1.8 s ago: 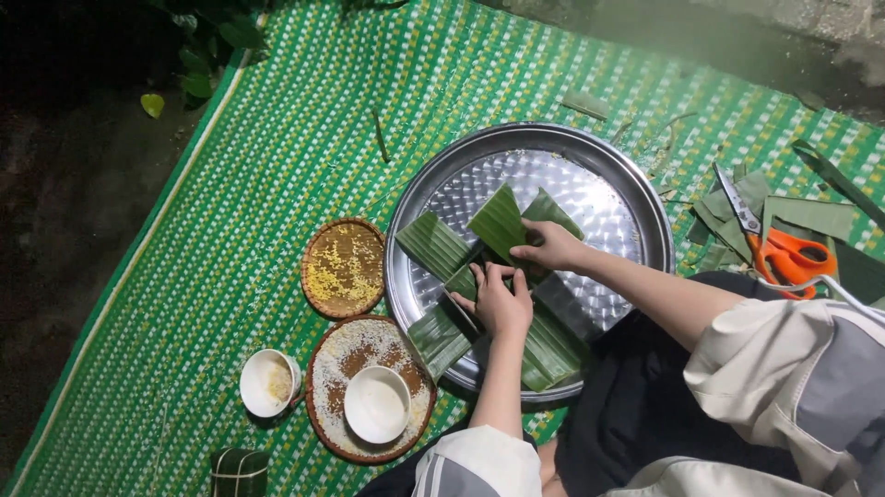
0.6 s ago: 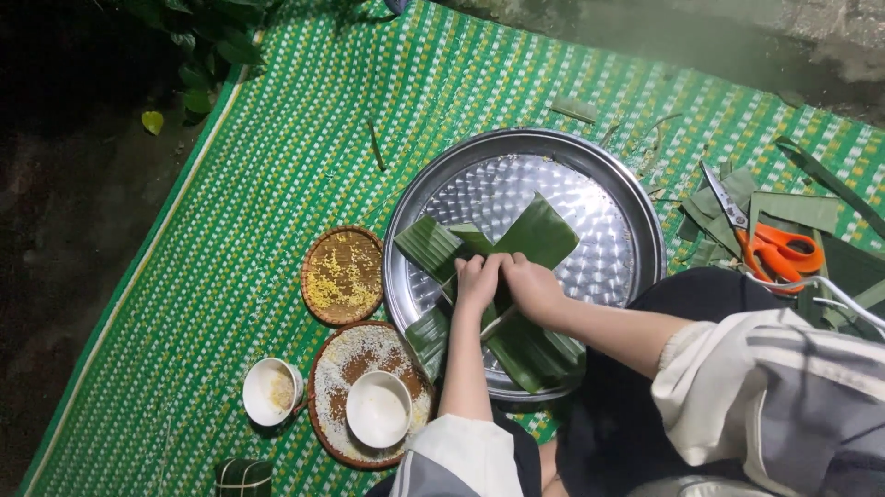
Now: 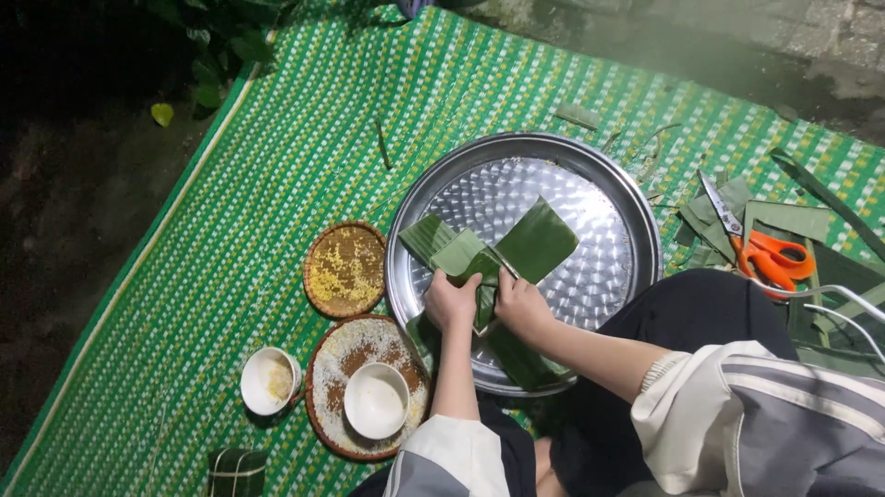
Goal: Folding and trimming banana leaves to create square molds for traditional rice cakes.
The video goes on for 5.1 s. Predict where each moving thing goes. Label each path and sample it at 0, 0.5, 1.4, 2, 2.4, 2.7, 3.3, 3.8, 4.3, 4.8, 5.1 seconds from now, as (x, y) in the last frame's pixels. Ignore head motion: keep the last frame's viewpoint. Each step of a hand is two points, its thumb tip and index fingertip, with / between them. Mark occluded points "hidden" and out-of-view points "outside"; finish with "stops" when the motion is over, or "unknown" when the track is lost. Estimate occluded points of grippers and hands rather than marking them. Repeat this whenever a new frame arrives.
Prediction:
square banana leaf parcel: (487, 287) (480, 295) (482, 302) (479, 304) (480, 306) (479, 305) (483, 301) (496, 298) (492, 300) (474, 321) (451, 314)
left hand: (479, 281)/(455, 276) (468, 267)/(446, 272) (464, 278)/(448, 288) (459, 287)/(454, 298) (458, 292)/(451, 298) (458, 292)/(450, 297) (460, 288)/(445, 294) (476, 276)/(466, 274) (522, 285)/(490, 279) (507, 308)/(471, 298) (492, 315)/(450, 294)
right hand: (510, 288)/(503, 269) (503, 306)/(495, 285) (494, 331)/(475, 308) (493, 331)/(474, 305) (506, 339)/(487, 323) (492, 325)/(475, 314) (495, 328)/(471, 303) (507, 340)/(492, 325) (491, 348)/(474, 328) (503, 386)/(466, 356) (612, 255)/(620, 246)

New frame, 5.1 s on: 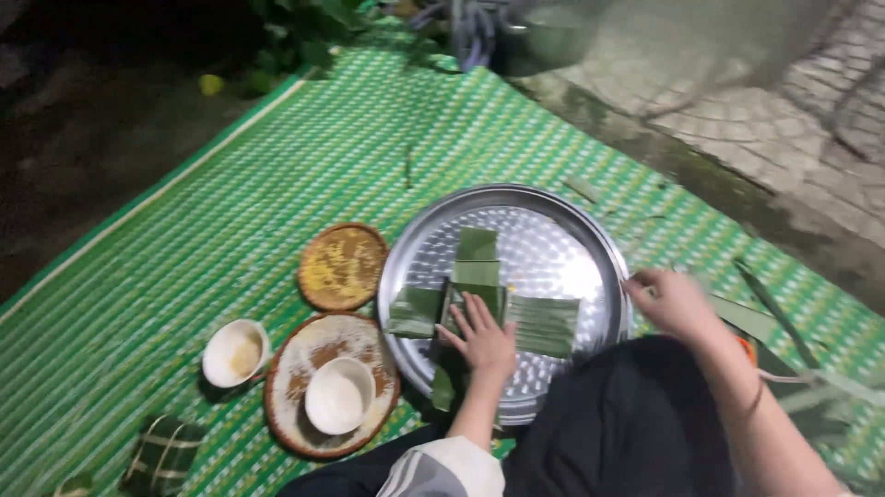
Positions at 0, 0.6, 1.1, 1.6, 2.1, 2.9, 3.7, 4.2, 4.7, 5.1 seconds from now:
square banana leaf parcel: (473, 315) (481, 312) (479, 314) (481, 307) (475, 298) stops
orange-handled scissors: (744, 352) (728, 328) (720, 325) (762, 290) (565, 304) (532, 304) (530, 303) (525, 302) (526, 301) (534, 309)
left hand: (510, 323)/(476, 297) (498, 337)/(491, 296) (522, 327)/(485, 298) (519, 316)/(485, 290) (510, 310)/(479, 282) stops
right hand: (630, 291)/(633, 288) (735, 361)/(757, 361) (739, 354)/(755, 345) (748, 305)/(742, 315) (575, 332)/(588, 307) (532, 326)/(556, 309) (531, 321)/(552, 318) (523, 324)/(549, 303) (516, 318)/(545, 317) (527, 332)/(559, 326)

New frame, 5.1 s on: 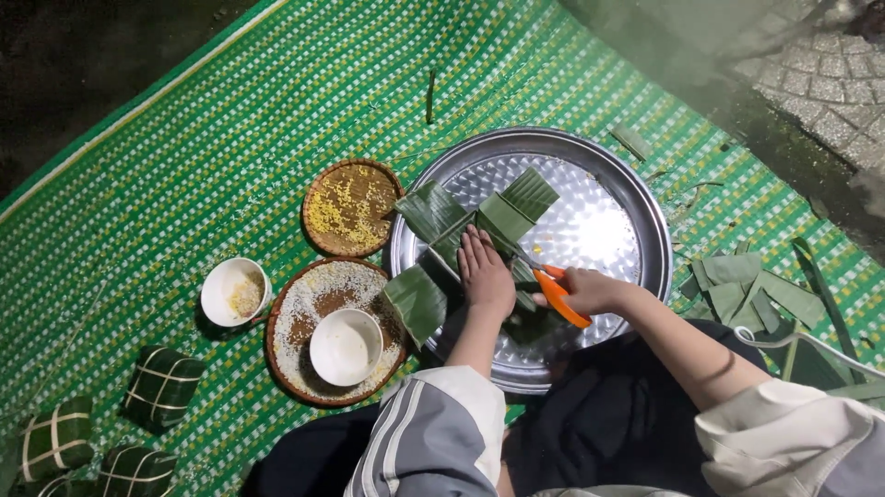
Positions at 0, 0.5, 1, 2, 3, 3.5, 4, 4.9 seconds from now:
orange-handled scissors: (542, 277) (543, 276) (536, 271) (520, 258) (518, 254) (516, 251) (510, 250) (594, 226)
right hand: (532, 305)/(567, 298) (532, 299)/(562, 299) (529, 288)/(554, 291) (512, 272)/(539, 281) (515, 276)/(545, 266) (515, 272)/(546, 264) (516, 267)/(539, 265) (596, 219)/(591, 231)

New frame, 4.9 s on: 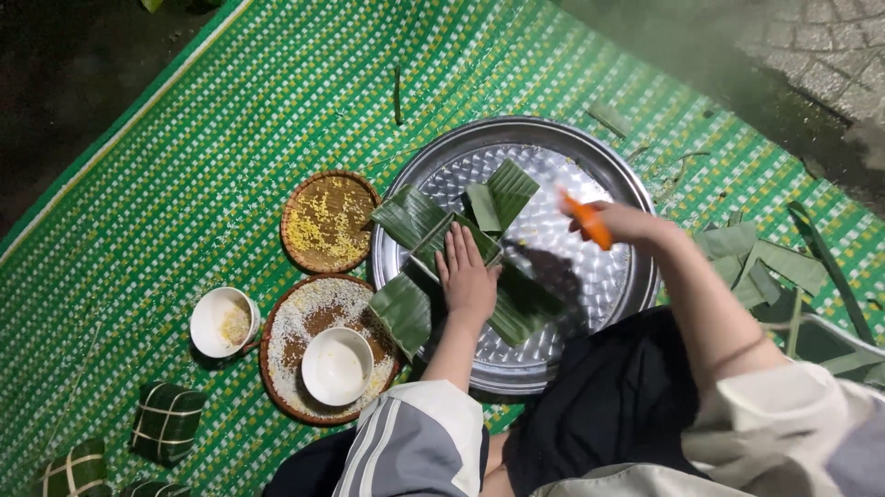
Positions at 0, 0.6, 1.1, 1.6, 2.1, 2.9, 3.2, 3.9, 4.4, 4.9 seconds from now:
square banana leaf parcel: (456, 255) (455, 266) (450, 250) (459, 255) (459, 266) (462, 266) (459, 267) (469, 268) (474, 278) (472, 280)
orange-handled scissors: (581, 214) (759, 274) (779, 269) stops
small banana leaf offcut: (483, 207) (483, 207) (479, 197) (721, 229) hidden hidden hidden hidden hidden hidden
left hand: (499, 268)/(465, 230) (507, 266)/(462, 236) (496, 263)/(462, 227) (501, 265)/(467, 232) (454, 270)/(447, 239) (442, 259)/(442, 266) (428, 251)/(405, 252) (468, 257)/(431, 261) (472, 274)/(441, 270) (482, 277)/(469, 253)
right hand: (577, 213)/(575, 222) (752, 284)/(797, 279) (506, 202)/(511, 194) (743, 205)/(763, 190) (476, 290)/(468, 240) (458, 287)/(464, 239) (454, 289)/(463, 241) (450, 300)/(471, 250) (462, 318)/(471, 254) (504, 262)/(474, 261)

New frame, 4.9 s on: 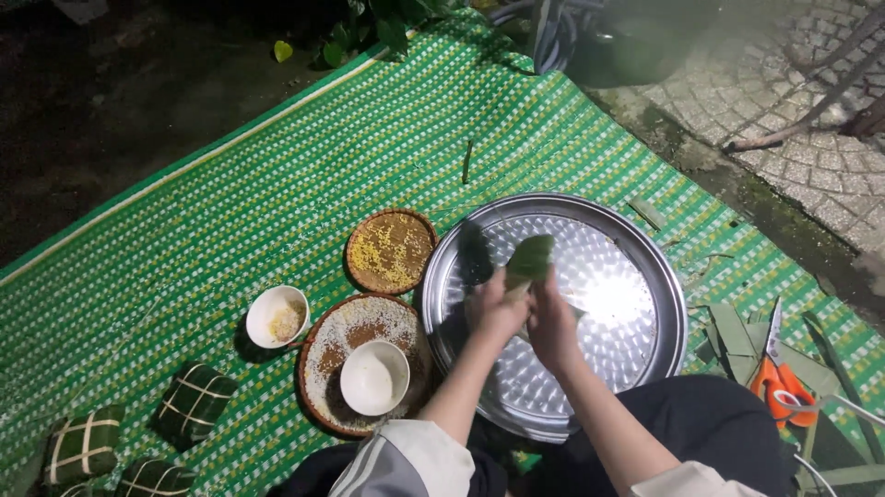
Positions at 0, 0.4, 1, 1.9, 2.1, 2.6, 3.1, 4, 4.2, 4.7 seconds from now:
square banana leaf parcel: (519, 297) (520, 332) (519, 333) (520, 330) (532, 340) (524, 328) (521, 337) (504, 352) (501, 352) (506, 345)
left hand: (525, 299)/(516, 279) (534, 350)/(543, 337) (562, 368)/(547, 324) (542, 334)/(529, 293) (597, 348)/(547, 364) (557, 307)/(528, 301) (551, 316)/(548, 318) (504, 326)/(469, 308) (497, 326)/(469, 310) (527, 322)/(510, 306)
right hand: (553, 281)/(527, 277) (600, 302)/(586, 288) (572, 322)/(567, 308) (552, 327)/(543, 285) (551, 325)/(549, 301) (548, 328)/(557, 320) (550, 334)/(556, 327) (537, 362)/(537, 346) (536, 364)/(530, 349) (524, 389)/(518, 366)

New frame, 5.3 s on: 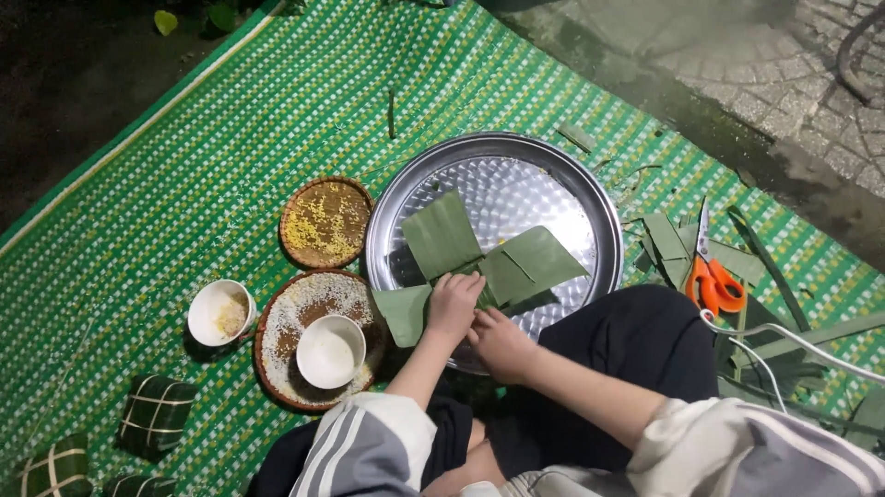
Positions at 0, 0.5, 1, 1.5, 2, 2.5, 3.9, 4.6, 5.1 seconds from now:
square banana leaf parcel: (463, 287) (464, 282) (467, 269) (461, 260) (464, 254) (462, 251) (465, 253) stops
orange-handled scissors: (705, 265) (705, 265) (703, 263) (665, 213) (556, 248) (528, 258) (514, 250) stops
left hand: (476, 298)/(484, 278) (500, 300)/(477, 266) (496, 289)/(475, 255) (499, 262)/(467, 237) (493, 269)/(471, 239) (494, 261)/(473, 242) (492, 261)/(474, 240) (492, 264)/(474, 247) (491, 262)/(472, 241)
right hand: (479, 352)/(472, 329) (659, 241)/(665, 239) (701, 288)/(732, 305) (645, 235)/(672, 217) (568, 274)/(578, 242) (537, 287)/(559, 248) (537, 269)/(549, 250) (531, 273)/(543, 241) (544, 261)/(553, 244)

